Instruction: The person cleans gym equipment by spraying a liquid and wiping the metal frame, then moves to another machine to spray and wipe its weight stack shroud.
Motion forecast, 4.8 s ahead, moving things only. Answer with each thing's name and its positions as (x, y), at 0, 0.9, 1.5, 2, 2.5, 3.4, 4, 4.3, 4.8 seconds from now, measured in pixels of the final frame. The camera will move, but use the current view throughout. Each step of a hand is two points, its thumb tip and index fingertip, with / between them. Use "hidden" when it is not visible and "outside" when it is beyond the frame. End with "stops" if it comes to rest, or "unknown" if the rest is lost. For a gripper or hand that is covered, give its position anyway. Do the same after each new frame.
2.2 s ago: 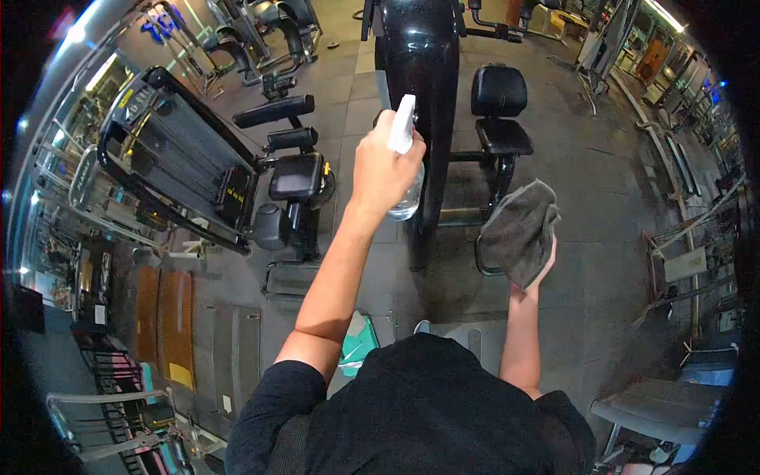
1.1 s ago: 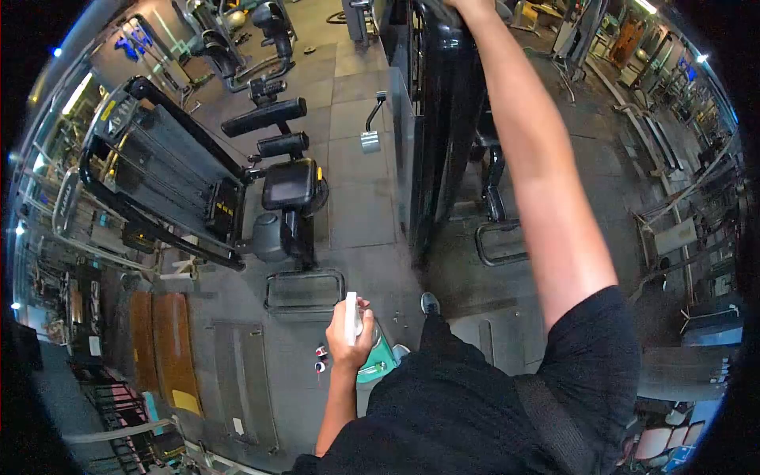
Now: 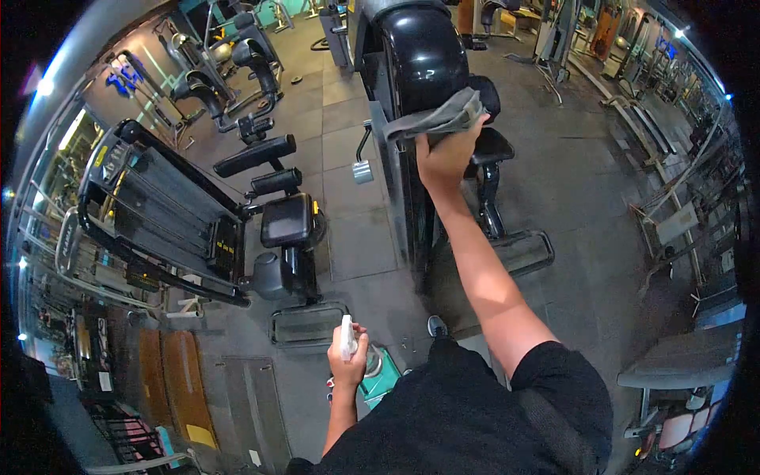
clear spray bottle with white trigger: (351, 344) (349, 323) (345, 344) (358, 334) (343, 318) (353, 315) (349, 328) (348, 327) (354, 320)
gray cleaning cloth: (437, 120) (390, 20) (424, 62) (441, 102) (436, 49) (395, 14) (411, 16) (443, 30) (418, 22)
left hand: (363, 335)/(357, 327) (361, 313)/(355, 305) (357, 333)/(351, 327) (370, 325)/(363, 318) (355, 308)/(347, 299) (364, 305)/(358, 299) (361, 319)/(354, 311) (359, 320)/(351, 311) (367, 312)/(360, 304)
right hand: (415, 121)/(475, 101) (380, 25)/(437, 2) (391, 70)/(464, 48) (410, 108)/(483, 85) (418, 52)/(455, 42) (385, 4)/(427, 5) (403, 10)/(432, 23) outside/(431, 13) (383, 40)/(395, 1)

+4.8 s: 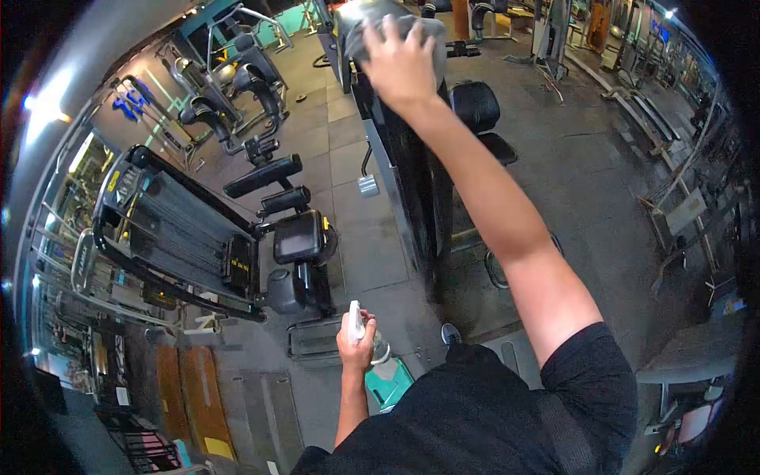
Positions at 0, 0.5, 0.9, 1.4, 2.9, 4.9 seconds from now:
clear spray bottle with white trigger: (360, 329) (345, 349) (345, 371) hidden (416, 317) (408, 326)
gray cleaning cloth: (395, 42) (380, 51) (409, 112) hidden (433, 206) (431, 206)
left hand: (371, 322)/(364, 314) (352, 340)/(345, 335) (352, 359)/(345, 354) unknown
right hand: (365, 63)/(371, 24) (349, 63)/(354, 23) (381, 127)/(439, 89) unknown

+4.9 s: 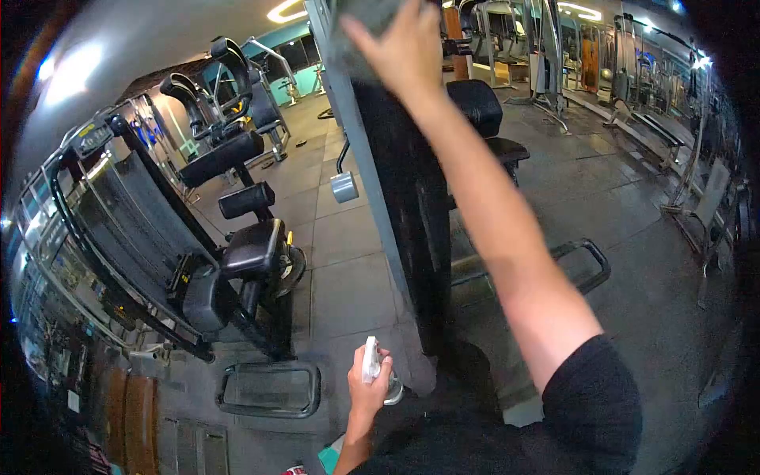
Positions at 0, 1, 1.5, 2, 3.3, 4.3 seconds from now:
clear spray bottle with white trigger: (374, 365) (373, 379) (377, 393) (368, 363) (378, 379) (357, 380)
gray cleaning cloth: (370, 36) (360, 81) (361, 92) hidden (381, 95) hidden
left hand: (388, 361)/(377, 346) (389, 375)/(379, 363) (391, 389)/(379, 374) (383, 353)/(371, 336) (391, 372)/(381, 356) (371, 375)/(358, 360)
right hand: (345, 28)/outside (362, 102)/(436, 53) (348, 58)/(423, 14) (352, 51)/(413, 8) (358, 81)/(434, 36) outside

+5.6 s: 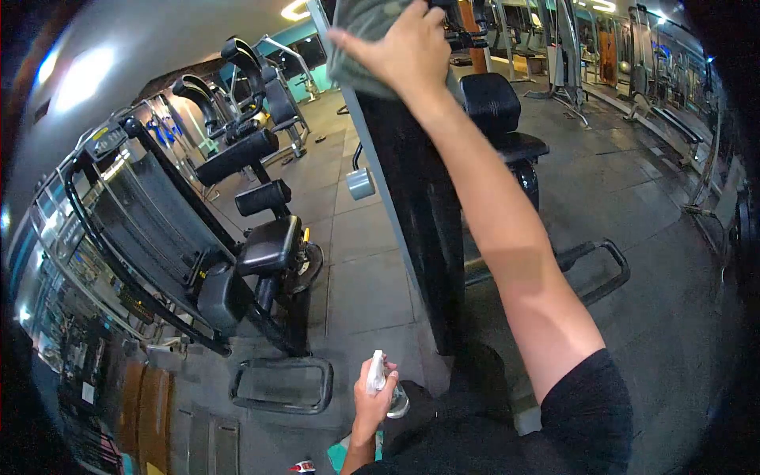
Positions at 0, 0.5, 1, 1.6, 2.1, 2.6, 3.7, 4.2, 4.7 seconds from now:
clear spray bottle with white trigger: (381, 380) (391, 388) (380, 383) (413, 374) (422, 353) (410, 381) (396, 404) (396, 407) (417, 391)
gray cleaning cloth: (374, 45) (392, 94) (428, 212) (446, 285) (467, 298) (474, 330) hidden (441, 337) hidden
left hand: (395, 374)/(384, 358) (405, 386)/(394, 368) (394, 378)/(383, 363) (425, 367)/(416, 354) (431, 349)/(425, 342) (418, 378)/(412, 369) (405, 396)/(397, 388) (404, 402)/(399, 392) (430, 388)/(424, 382)
right hand: (336, 27)/(421, 9) (352, 109)/(437, 57) (335, 13)/outside (420, 299)/(457, 280) (460, 307)/(479, 285) (471, 332)/(493, 313) (413, 291)/(409, 276) (453, 347)/(437, 343) (443, 272)/(460, 249)

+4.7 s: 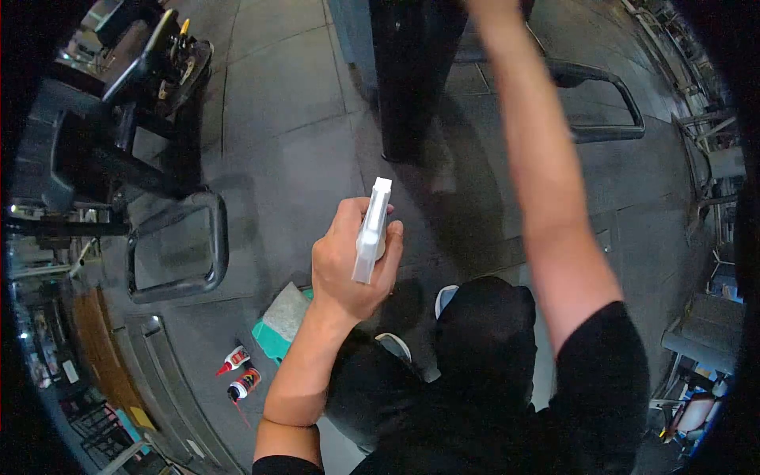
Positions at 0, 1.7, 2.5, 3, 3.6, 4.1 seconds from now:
clear spray bottle with white trigger: (372, 235) hidden (303, 263) (315, 256) (333, 249) (329, 256)
gray cleaning cloth: hidden hidden (389, 75) (393, 159) (387, 95) (384, 105)

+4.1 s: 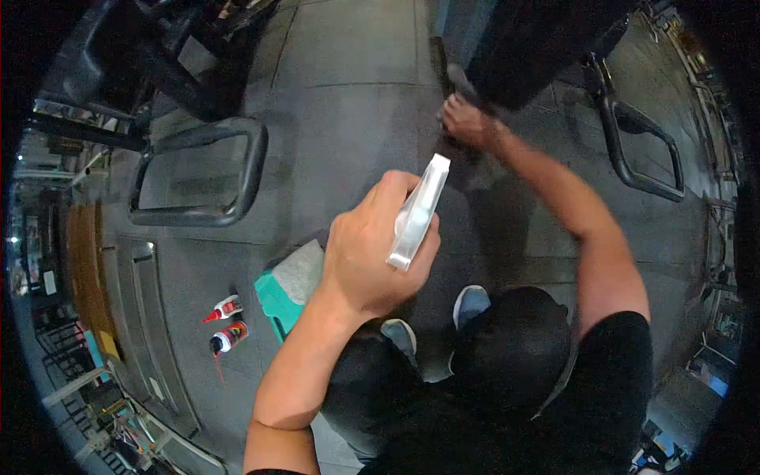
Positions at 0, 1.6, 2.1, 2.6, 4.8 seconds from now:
clear spray bottle with white trigger: (414, 217) (416, 209) (412, 224) (370, 257) (343, 258)
gray cleaning cloth: (464, 88) (498, 51) (513, 49) (570, 52) (568, 77)
left hand: (429, 220)/(424, 193) (441, 204)/(433, 174) (442, 223)/(435, 196) (408, 247)/(397, 217) (385, 242)/(375, 210)
right hand: (459, 124)/(455, 114) (466, 83)/(465, 63) (512, 77)/(483, 48) (598, 41)/(582, 38) (566, 60)/(571, 51)

